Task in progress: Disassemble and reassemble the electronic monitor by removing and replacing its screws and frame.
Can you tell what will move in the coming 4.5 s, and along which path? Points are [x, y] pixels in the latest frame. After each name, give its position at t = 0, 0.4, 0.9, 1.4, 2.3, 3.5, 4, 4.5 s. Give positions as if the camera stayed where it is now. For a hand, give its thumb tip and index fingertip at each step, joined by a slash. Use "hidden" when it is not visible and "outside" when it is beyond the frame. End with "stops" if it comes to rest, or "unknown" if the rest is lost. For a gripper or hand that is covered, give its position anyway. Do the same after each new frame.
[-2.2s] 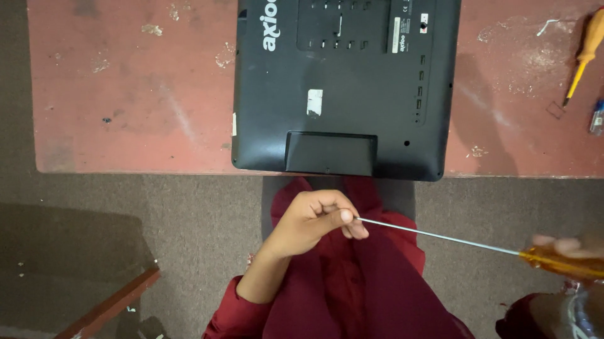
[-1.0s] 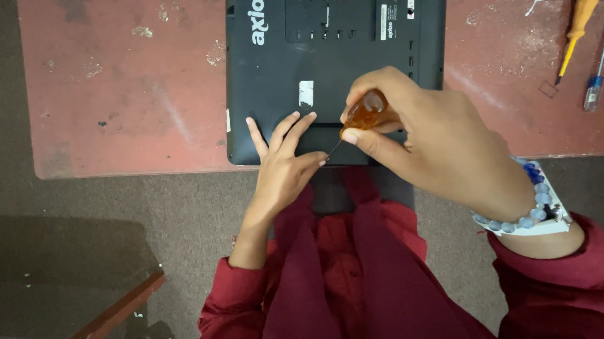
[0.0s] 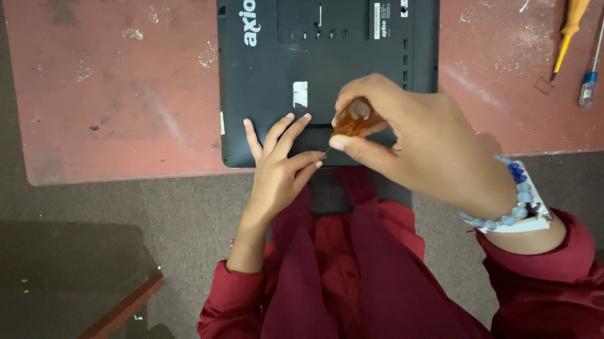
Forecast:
long screwdriver with translucent orange handle: [349, 123] [316, 133] [327, 143] [337, 162] [340, 148] [426, 151] [446, 145] [485, 69]
left hand: [322, 159]/[324, 159] [322, 159]/[318, 160] [323, 159]/[322, 158] [326, 166]/[332, 162] [324, 161]/[327, 161] [124, 151]/[129, 142] [91, 131]/[90, 128] [90, 126]/[90, 132]
right hand: [336, 145]/[342, 112] [321, 153]/[306, 139] [316, 156]/[316, 152] [309, 169]/[318, 162] [317, 160]/[314, 154] [383, 157]/[385, 157] [407, 130]/[405, 141] [477, 57]/[482, 66]

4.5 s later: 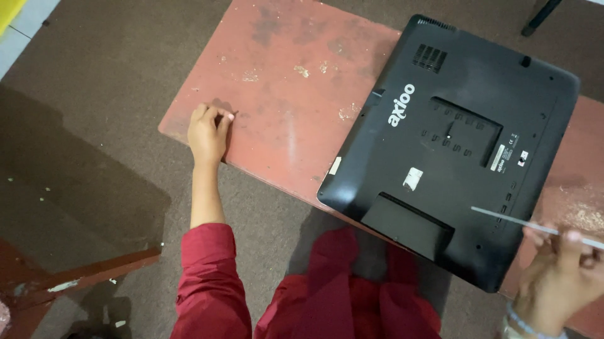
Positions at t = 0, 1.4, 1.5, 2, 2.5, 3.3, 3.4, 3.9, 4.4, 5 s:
long screwdriver with translucent orange handle: [578, 239] [530, 176] [533, 195] [575, 210] [568, 65] [569, 68] [576, 69] [585, 66] [588, 75] [583, 64]
black Axioo monitor: [453, 146] [430, 181] [430, 187] [421, 200] stops
tiny screw: hidden hidden hidden hidden [468, 39] [464, 45] [463, 44] [467, 53] [480, 51] [490, 61]
left hand: [229, 115]/[226, 119] [399, 142]/[395, 143] [393, 161]/[389, 161] [424, 149]/[416, 150] [461, 31]/[461, 47] [466, 37]/[464, 49] [466, 37]/[464, 49] [470, 44]/[468, 54] [480, 43]/[481, 53] [497, 55]/[499, 55]
right hand: [573, 227]/[575, 235] [506, 176]/[503, 181] [503, 194]/[498, 200] [548, 192]/[544, 199] [551, 53]/[549, 58] [549, 56]/[552, 60] [555, 55]/[557, 60] [557, 56]/[562, 62] [560, 56]/[575, 58] [555, 51]/[560, 56]

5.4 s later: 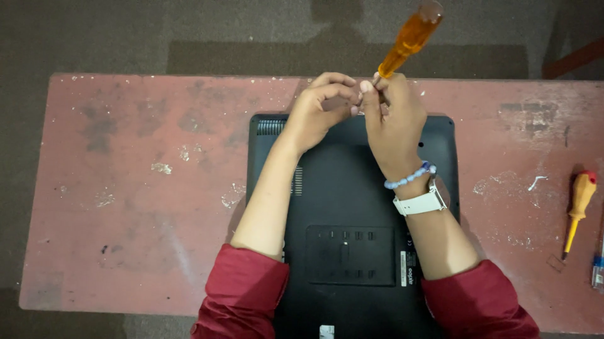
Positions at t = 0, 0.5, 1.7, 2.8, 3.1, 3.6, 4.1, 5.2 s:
long screwdriver with translucent orange handle: [389, 68] [387, 76] [382, 68] [365, 66] [366, 62] [364, 62] [360, 60] [360, 66]
left hand: [358, 111]/[359, 102] [356, 108]/[357, 101] [361, 110]/[360, 101] [357, 105]/[356, 101] [351, 105]/[359, 89] [351, 102]/[348, 108] [348, 103]/[351, 96] [352, 107]/[353, 106]
right hand: [368, 84]/[376, 89] [364, 85]/[371, 89] [361, 88]/[364, 84] [345, 83]/[358, 87] [351, 80]/[357, 87] [355, 79]/[348, 79] [351, 85]/[352, 79] [347, 88]/[349, 89]

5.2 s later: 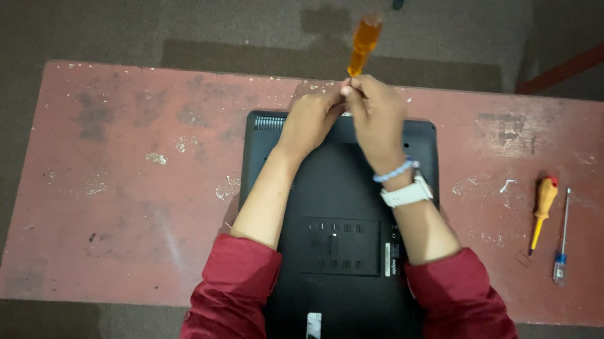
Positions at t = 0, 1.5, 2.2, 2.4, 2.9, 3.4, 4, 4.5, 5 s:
long screwdriver with translucent orange handle: [356, 68] [427, 80] [325, 125] [325, 127] [321, 129] [319, 137] [280, 177] [219, 238] [216, 246]
tiny screw: hidden hidden [252, 142] [249, 146] [247, 150] [250, 153] [235, 192] hidden hidden
left hand: [347, 106]/[348, 106] [103, 218]/[99, 218] [244, 139]/[252, 142] [242, 142]/[250, 148] [240, 144]/[249, 151] [245, 149]/[252, 152] [233, 194]/[238, 187] [222, 272]/[217, 269] [223, 273]/[218, 271]
right hand: [343, 87]/[345, 88] [402, 77]/[408, 79] [288, 133]/[296, 130] [289, 134]/[297, 130] [287, 135]/[295, 134] [277, 143]/[286, 144] [245, 185]/[256, 184] [211, 263]/[218, 256] [208, 267]/[210, 260]

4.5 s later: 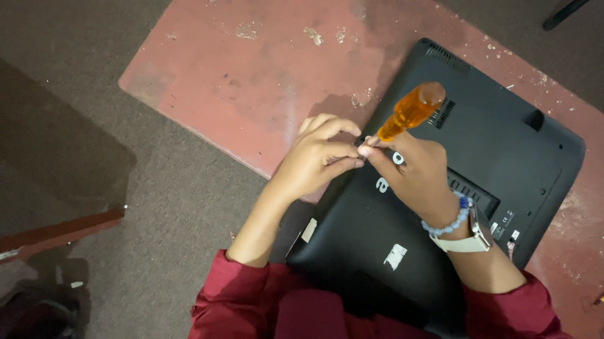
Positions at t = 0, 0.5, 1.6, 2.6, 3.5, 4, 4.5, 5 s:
long screwdriver with translucent orange handle: [391, 129] [382, 136] [387, 159] [406, 166] [429, 178] [450, 142] [464, 128] [467, 134]
left hand: [362, 164]/[358, 160] [355, 167]/[351, 164] [360, 169]/[360, 173] [357, 164]/[359, 163] [324, 121]/[335, 131] [336, 142]/[344, 135] [352, 152]/[352, 149] [351, 151]/[350, 150]
right hand: [366, 149]/[376, 146] [360, 151]/[364, 147] [365, 170]/[366, 159] [370, 170]/[362, 154] [391, 170]/[388, 164] [407, 144]/[406, 147] [419, 126]/[414, 146] [424, 134]/[423, 142]

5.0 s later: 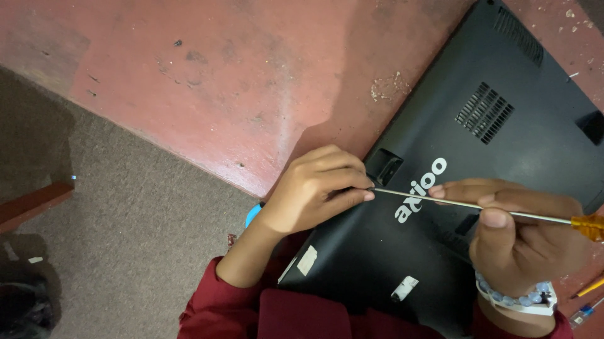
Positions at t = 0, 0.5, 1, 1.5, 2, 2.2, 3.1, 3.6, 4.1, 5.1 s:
long screwdriver with translucent orange handle: [570, 222] [573, 220] [551, 250] [515, 253] [492, 234] [479, 230] [455, 244] [443, 242] [437, 240] [438, 197]
left hand: [374, 193]/[370, 188] [372, 195]/[367, 192] [372, 198]/[369, 197] [376, 207]/[375, 199] [367, 186]/[380, 184] [369, 186]/[379, 184] [376, 199]/[378, 199] [376, 202]/[387, 195] [366, 198]/[375, 196] [186, 49]/[175, 48]
right hand: [495, 201]/[485, 202] [493, 200]/[477, 208] [470, 225]/[468, 220] [444, 218]/[441, 243] [429, 207]/[421, 201] [417, 208]/[410, 215] [405, 228]/[398, 212] [388, 233]/[391, 223] [376, 233]/[406, 234] [383, 211]/[399, 211]

